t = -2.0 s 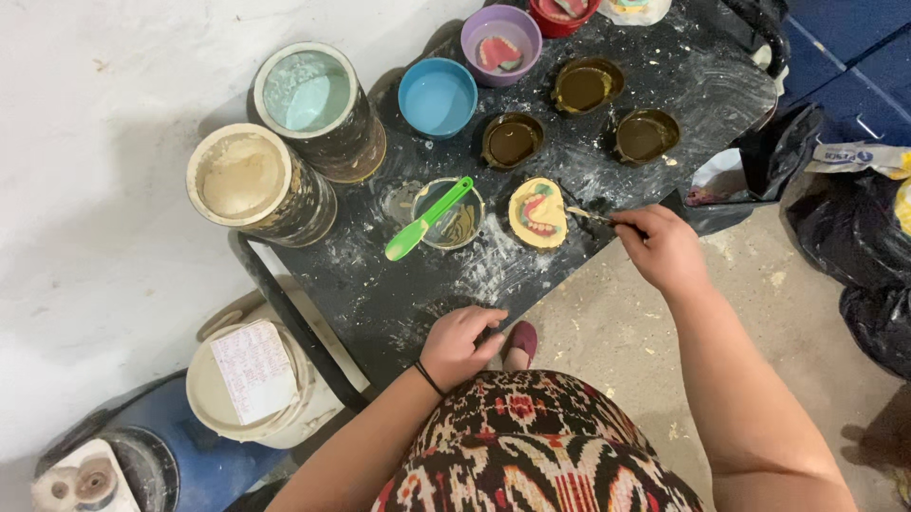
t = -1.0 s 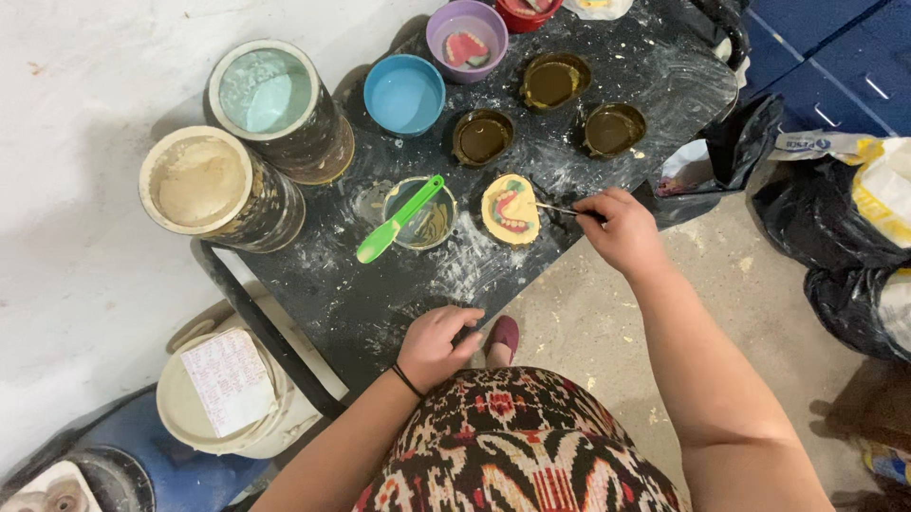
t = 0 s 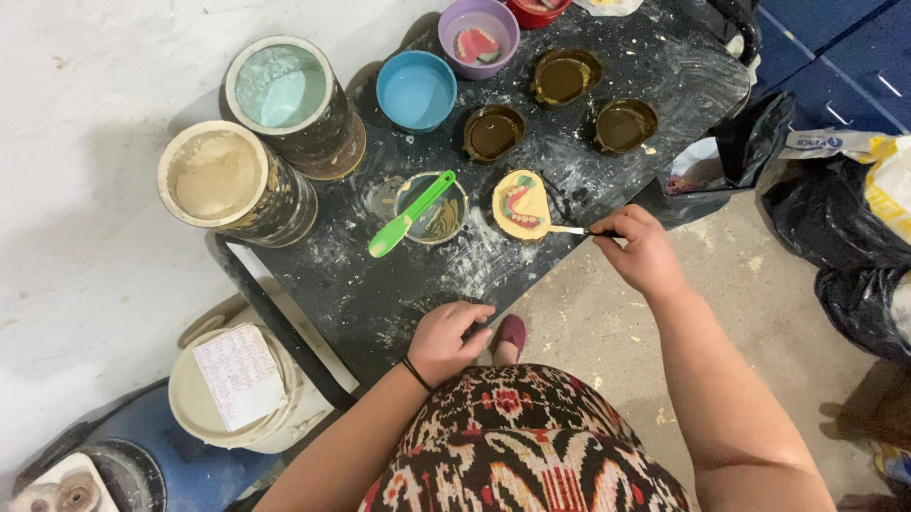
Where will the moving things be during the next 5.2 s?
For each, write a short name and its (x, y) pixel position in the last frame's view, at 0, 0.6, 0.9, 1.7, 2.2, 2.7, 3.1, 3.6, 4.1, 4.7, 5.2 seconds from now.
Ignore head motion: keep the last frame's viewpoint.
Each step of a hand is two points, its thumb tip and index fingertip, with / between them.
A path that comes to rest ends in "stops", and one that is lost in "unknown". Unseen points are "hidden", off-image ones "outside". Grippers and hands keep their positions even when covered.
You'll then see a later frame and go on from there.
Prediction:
metal spatula with dark handle: (592, 232) (595, 226) (589, 209) (586, 247) (576, 192) (566, 196) (568, 191) (568, 186) (581, 175) (578, 183) (584, 186)
left hand: (489, 331)/(492, 311) (489, 328)/(492, 310) (489, 327)/(492, 309) (545, 270)/(497, 172) (535, 298)/(499, 219) (501, 319)/(499, 284) (502, 317)/(497, 288) stops
right hand: (595, 238)/(596, 229) (601, 232)/(603, 221) (596, 216)/(595, 204) (596, 235)/(580, 240) (586, 189)/(587, 184) (568, 194)/(569, 187) (571, 189)/(575, 183) (573, 181)/(574, 176) (587, 180)/(587, 169) (579, 185)/(581, 176) (588, 185)/(588, 179)

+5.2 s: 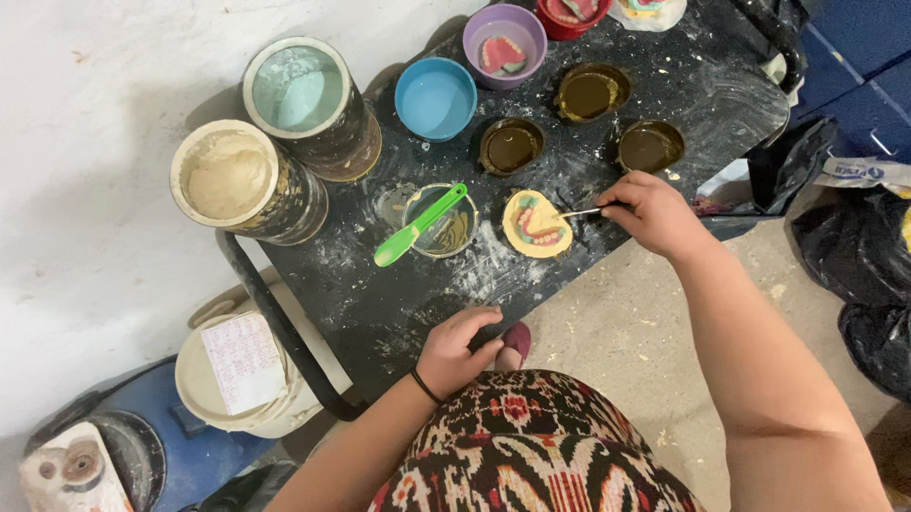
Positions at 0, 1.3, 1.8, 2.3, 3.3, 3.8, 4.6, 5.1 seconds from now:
metal spatula with dark handle: (598, 210) (597, 209) (616, 225) (571, 250) (512, 247) (611, 273) (622, 228) (619, 214)
left hand: (499, 339)/(500, 314) (501, 339)/(502, 315) (501, 341)/(502, 318) (461, 284)/(450, 243) (469, 251)/(444, 168) (548, 309)/(521, 223) (558, 328)/(506, 219) (518, 335)/(500, 256)
right hand: (602, 210)/(603, 204) (601, 207)/(604, 202) (619, 226)/(621, 221) (572, 251)/(570, 245) (510, 247)/(516, 247) (621, 252)/(594, 267) (630, 205)/(609, 224) (622, 210)/(610, 216)

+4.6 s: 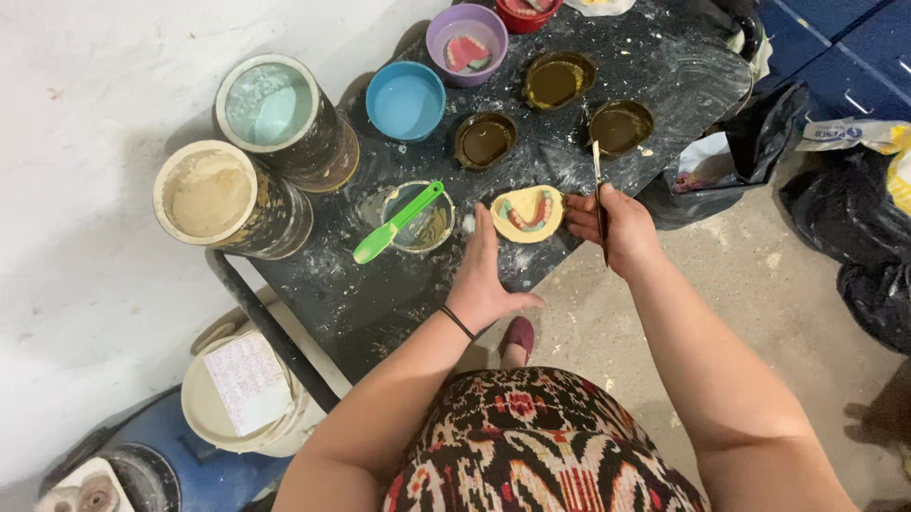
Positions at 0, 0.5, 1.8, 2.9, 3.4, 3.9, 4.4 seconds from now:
metal spatula with dark handle: (601, 208) (595, 193) (504, 235) (470, 221) (501, 200) (473, 293) (497, 225)
green plastic spatula: (399, 222) (399, 222) (384, 287) (372, 270) stops
gray rubber mixing bowl: (419, 216) (419, 216) (419, 216) (423, 232) (444, 236) (425, 229) (451, 240)
left hand: (545, 309)/(484, 209) (508, 321)/(482, 245) (384, 281)/(375, 280) (394, 212)/(412, 200) (449, 225)/(448, 184) (406, 233)/(406, 178) (445, 224)/(444, 184)
right hand: (605, 184)/(588, 205) (598, 189)/(586, 197) (508, 218)/(494, 240) (484, 224)/(480, 210) (521, 209)/(514, 197) (480, 310)/(477, 298) (515, 235)/(512, 233)

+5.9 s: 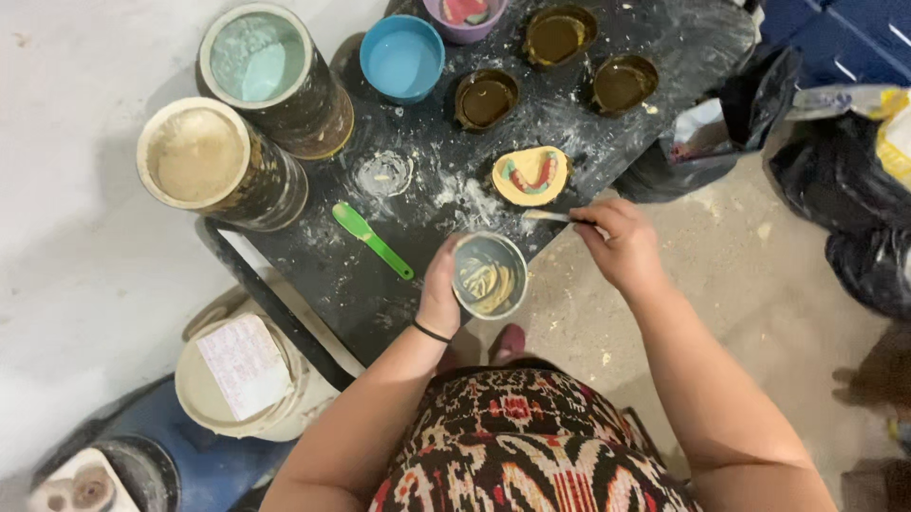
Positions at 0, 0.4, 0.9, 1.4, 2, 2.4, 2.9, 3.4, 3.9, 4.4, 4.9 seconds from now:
metal spatula with dark handle: (572, 219) (573, 202) (575, 201) (573, 200) (572, 191) (570, 192) (577, 189) (560, 227) (576, 239) (549, 245) (562, 221)
gray rubber mixing bowl: (487, 276) (499, 289) (500, 291) (499, 293) (499, 294) (499, 294) (499, 295) (489, 245) (476, 236) (490, 245) (504, 249)
left hand: (455, 247)/(475, 233) (468, 281)/(495, 247) (470, 285)/(494, 252) (469, 283)/(495, 251) (470, 286)/(494, 252) (469, 287)/(495, 253) (470, 287)/(494, 253) (449, 230)/(466, 211) (438, 222)/(450, 208) (498, 239)/(473, 200) (486, 227)/(489, 205)
right hand: (577, 222)/(575, 210) (581, 203)/(576, 193) (580, 204)/(576, 194) (577, 203)/(573, 192) (577, 193)/(575, 189) (576, 194)/(573, 190) (585, 190)/(584, 187) (558, 236)/(557, 224) (581, 243)/(575, 236) (558, 252)/(551, 246) (568, 226)/(561, 226)

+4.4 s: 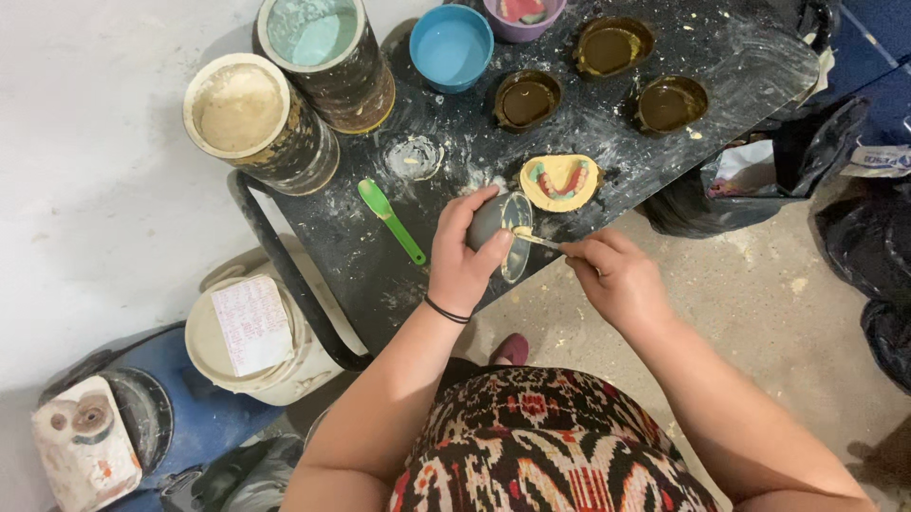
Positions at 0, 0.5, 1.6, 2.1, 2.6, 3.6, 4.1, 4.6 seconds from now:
metal spatula with dark handle: (565, 249) (582, 226) (581, 219) stops
gray rubber mixing bowl: (504, 236) (518, 244) (503, 285) (503, 286) (502, 288) stops
left hand: (513, 231)/(495, 189) (503, 218)/(511, 199) (493, 275)/(502, 245) (492, 276)/(500, 246) stops
right hand: (574, 257)/(567, 250) (588, 232)/(581, 231) (591, 230)/(588, 216) (597, 231)/(593, 216) (598, 229)/(594, 216) (599, 235)/(595, 223) (592, 237)/(589, 227) (591, 235)/(589, 222)

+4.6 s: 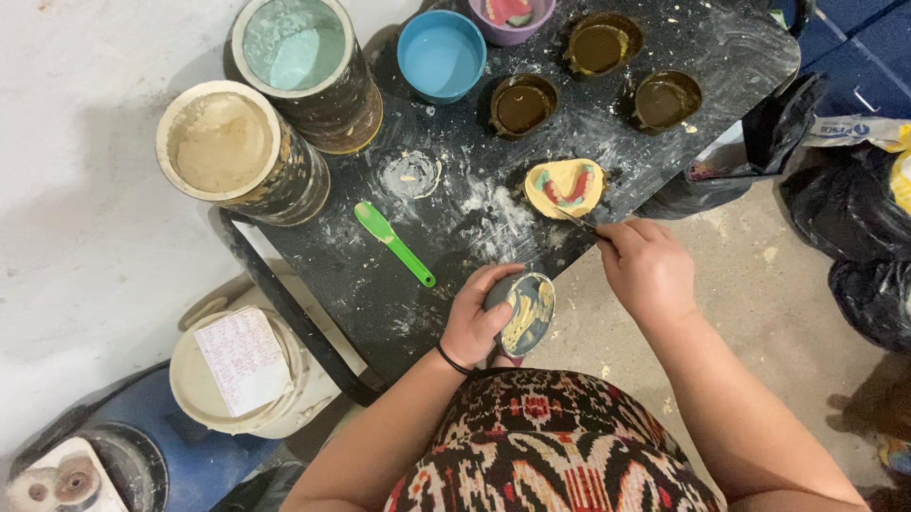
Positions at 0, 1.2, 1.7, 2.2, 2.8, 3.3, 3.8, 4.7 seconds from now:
metal spatula with dark handle: (592, 228) (597, 229) (608, 227) (614, 261) (604, 267) (632, 266) (620, 225) (624, 216)
gray rubber mixing bowl: (522, 313) (524, 314) (524, 312) (516, 280) (546, 278) (538, 300) (524, 314) (524, 314)
left hand: (513, 303)/(522, 263) (514, 309)/(522, 267) (514, 311)/(522, 268) (514, 272)/(506, 241) (546, 249)/(539, 223) (531, 262)/(528, 256) (518, 282)/(529, 272) (517, 281)/(528, 269)
right hand: (606, 243)/(604, 230) (610, 244)/(609, 229) (622, 238)/(619, 228) (626, 274)/(612, 264) (619, 275)/(609, 274) (641, 273)/(636, 271) (627, 234)/(626, 222) (633, 221)/(632, 211)

